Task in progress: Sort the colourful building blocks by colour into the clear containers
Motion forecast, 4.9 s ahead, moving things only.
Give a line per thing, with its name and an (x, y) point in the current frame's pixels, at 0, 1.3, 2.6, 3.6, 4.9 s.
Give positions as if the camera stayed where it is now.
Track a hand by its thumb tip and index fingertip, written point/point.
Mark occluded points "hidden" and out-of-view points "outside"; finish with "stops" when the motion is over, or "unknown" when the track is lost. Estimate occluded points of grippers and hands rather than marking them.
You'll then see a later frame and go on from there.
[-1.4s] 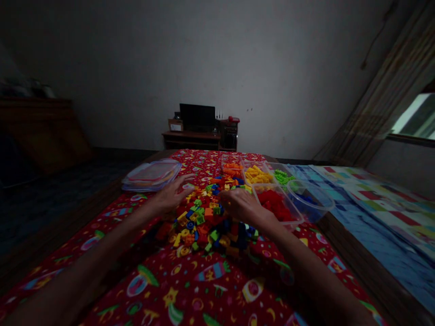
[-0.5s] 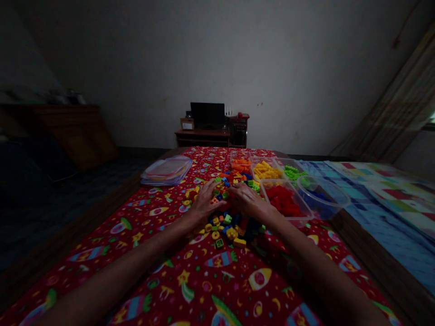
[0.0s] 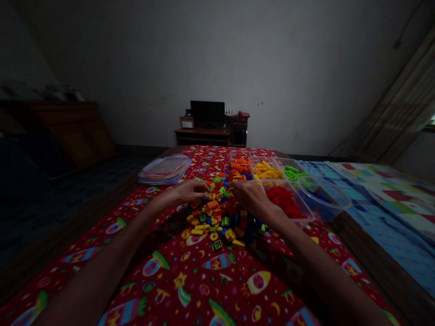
orange building blocks: (231, 186) (236, 182) (250, 152) hidden hidden
left hand: (210, 197)/(210, 196) (224, 194)/(220, 195) (218, 196)/(218, 193) (219, 192)/(218, 180) (207, 191)/(209, 185)
right hand: (235, 192)/(231, 194) (238, 189)/(233, 181) (249, 151)/(249, 149) (222, 197)/(219, 197) (217, 198)/(214, 190)

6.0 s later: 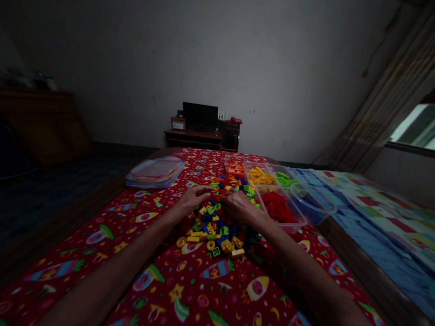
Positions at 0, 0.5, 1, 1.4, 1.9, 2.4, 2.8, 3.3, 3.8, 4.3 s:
pile of mixed colourful building blocks: (220, 223) (220, 223) (220, 223) (220, 223) (220, 223) (220, 223) (220, 223) (220, 223) (220, 223) (222, 207)
red building blocks: (220, 197) (218, 193) (223, 192) (273, 186) hidden hidden hidden hidden hidden hidden
red building blocks: hidden hidden hidden hidden hidden (223, 204) (222, 201) (221, 197) (265, 186) hidden
left hand: (214, 195)/(215, 192) (217, 191)/(215, 185) (220, 190)/(217, 186) (205, 193)/(206, 191) (205, 198)/(209, 194) (208, 194)/(212, 191) (213, 195)/(214, 191) (220, 196)/(218, 182) (216, 192)/(218, 187) (255, 256)/(261, 249)
right hand: (228, 206)/(224, 207) (224, 196)/(218, 186) (227, 195)/(221, 191) (268, 182)/(268, 179) (232, 201)/(229, 203) (227, 209)/(225, 206) (222, 210)/(217, 205) (222, 204)/(215, 195) (260, 185)/(258, 182) (253, 185)/(251, 183)

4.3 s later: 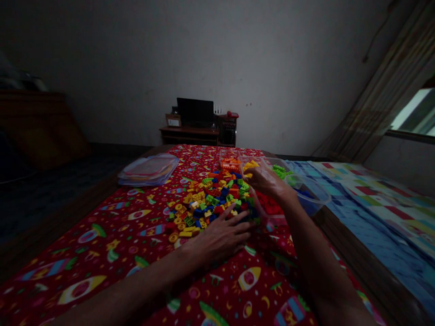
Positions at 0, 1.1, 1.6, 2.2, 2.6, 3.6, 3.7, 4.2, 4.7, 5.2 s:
pile of mixed colourful building blocks: (213, 202) (209, 213) stops
green building blocks: hidden hidden hidden hidden hidden hidden hidden (215, 187) (221, 184) (276, 158)
left hand: (247, 248)/(253, 242) (195, 194)/(204, 187) (204, 201)/(205, 198) (213, 188)/(210, 189) (194, 178)/(195, 184) (192, 189)/(195, 188) (197, 196)/(199, 193) (205, 190)/(204, 181) (206, 185)/(207, 185) (193, 183)/(197, 184)
right hand: (245, 179)/(244, 177) (231, 196)/(225, 197) (228, 190)/(221, 189) (213, 197)/(206, 190) (253, 167)/(250, 166) (217, 196)/(212, 195) (217, 200)/(211, 200) (215, 195)/(211, 186) (222, 189)/(218, 184) (271, 158)/(273, 156)

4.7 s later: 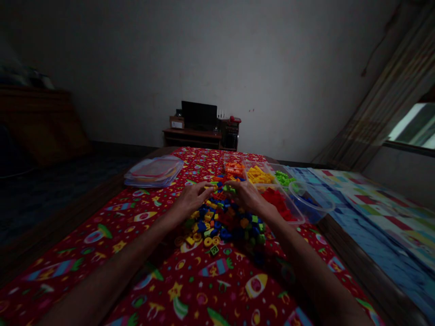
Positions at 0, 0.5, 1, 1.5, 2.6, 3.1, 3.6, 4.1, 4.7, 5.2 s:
green building blocks: (228, 188) (281, 165) hidden hidden hidden hidden hidden hidden hidden hidden
yellow building blocks: hidden hidden hidden hidden hidden hidden (209, 196) (217, 196) (212, 198) (257, 171)
left hand: (213, 189)/(214, 189) (200, 187)/(203, 187) (190, 187)/(193, 186) (193, 187)/(197, 188) (196, 200)/(199, 195) (200, 200)/(200, 198) (211, 197)/(212, 183) (198, 206)/(201, 200) (216, 195)/(213, 189) (196, 192)/(199, 190)
right hand: (229, 193)/(225, 188) (276, 164)/(277, 162) (214, 183)/(209, 182) (217, 177)/(217, 182) (223, 199)/(218, 200) (220, 206)/(219, 211) (212, 207)/(206, 194) (222, 203)/(216, 198) (214, 205)/(209, 198) (256, 164)/(258, 157)

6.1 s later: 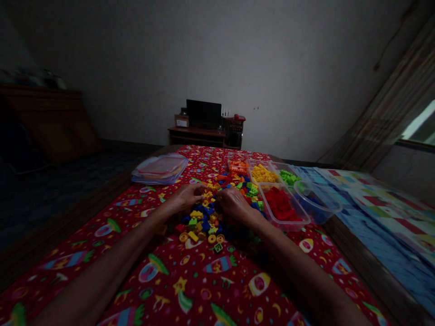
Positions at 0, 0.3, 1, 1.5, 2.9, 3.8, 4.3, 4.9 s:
pile of mixed colourful building blocks: (220, 215) (220, 215) (220, 215) (220, 215) (238, 210) (232, 199) (230, 212) (230, 212)
yellow building blocks: hidden (213, 192) (213, 188) (254, 170) hidden hidden hidden hidden
left hand: (207, 198)/(209, 191) (208, 200)/(213, 194) (222, 192)/(216, 185) (201, 173)/(205, 180) (222, 226)/(223, 199) (250, 231)/(254, 228) (230, 195)/(228, 194) (219, 189)/(220, 183)
right hand: (222, 201)/(220, 204) (227, 199)/(219, 195) (214, 198)/(210, 189) (256, 171)/(251, 171) (259, 162)/(251, 164) (257, 165)/(250, 169) (252, 182)/(244, 178) (249, 189)/(243, 188)

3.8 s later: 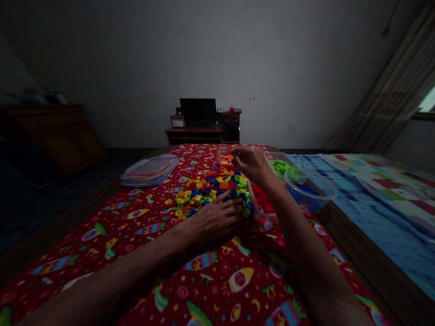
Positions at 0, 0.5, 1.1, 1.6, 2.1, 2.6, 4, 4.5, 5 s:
pile of mixed colourful building blocks: (212, 195) (213, 209) stops
handful of blue building blocks: hidden (213, 183) (205, 182) (212, 180) (208, 180) (218, 181) (301, 156) hidden hidden
blue building block: hidden hidden hidden hidden hidden (219, 270) (219, 270) (212, 258) hidden
left hand: (235, 226)/(240, 223) (214, 191)/(214, 190) (203, 186)/(206, 180) (217, 185)/(218, 176) (210, 184)/(211, 172) (211, 186)/(214, 184) (242, 235)/(248, 229) (226, 246)/(229, 242) unknown
right hand: (236, 156)/(230, 162) (238, 175)/(231, 172) (236, 183)/(230, 183) (220, 181)/(215, 178) (220, 184)/(214, 176) (220, 183)/(219, 183) (294, 160)/(292, 158) (262, 166)/(259, 164) (223, 195)/(215, 187)

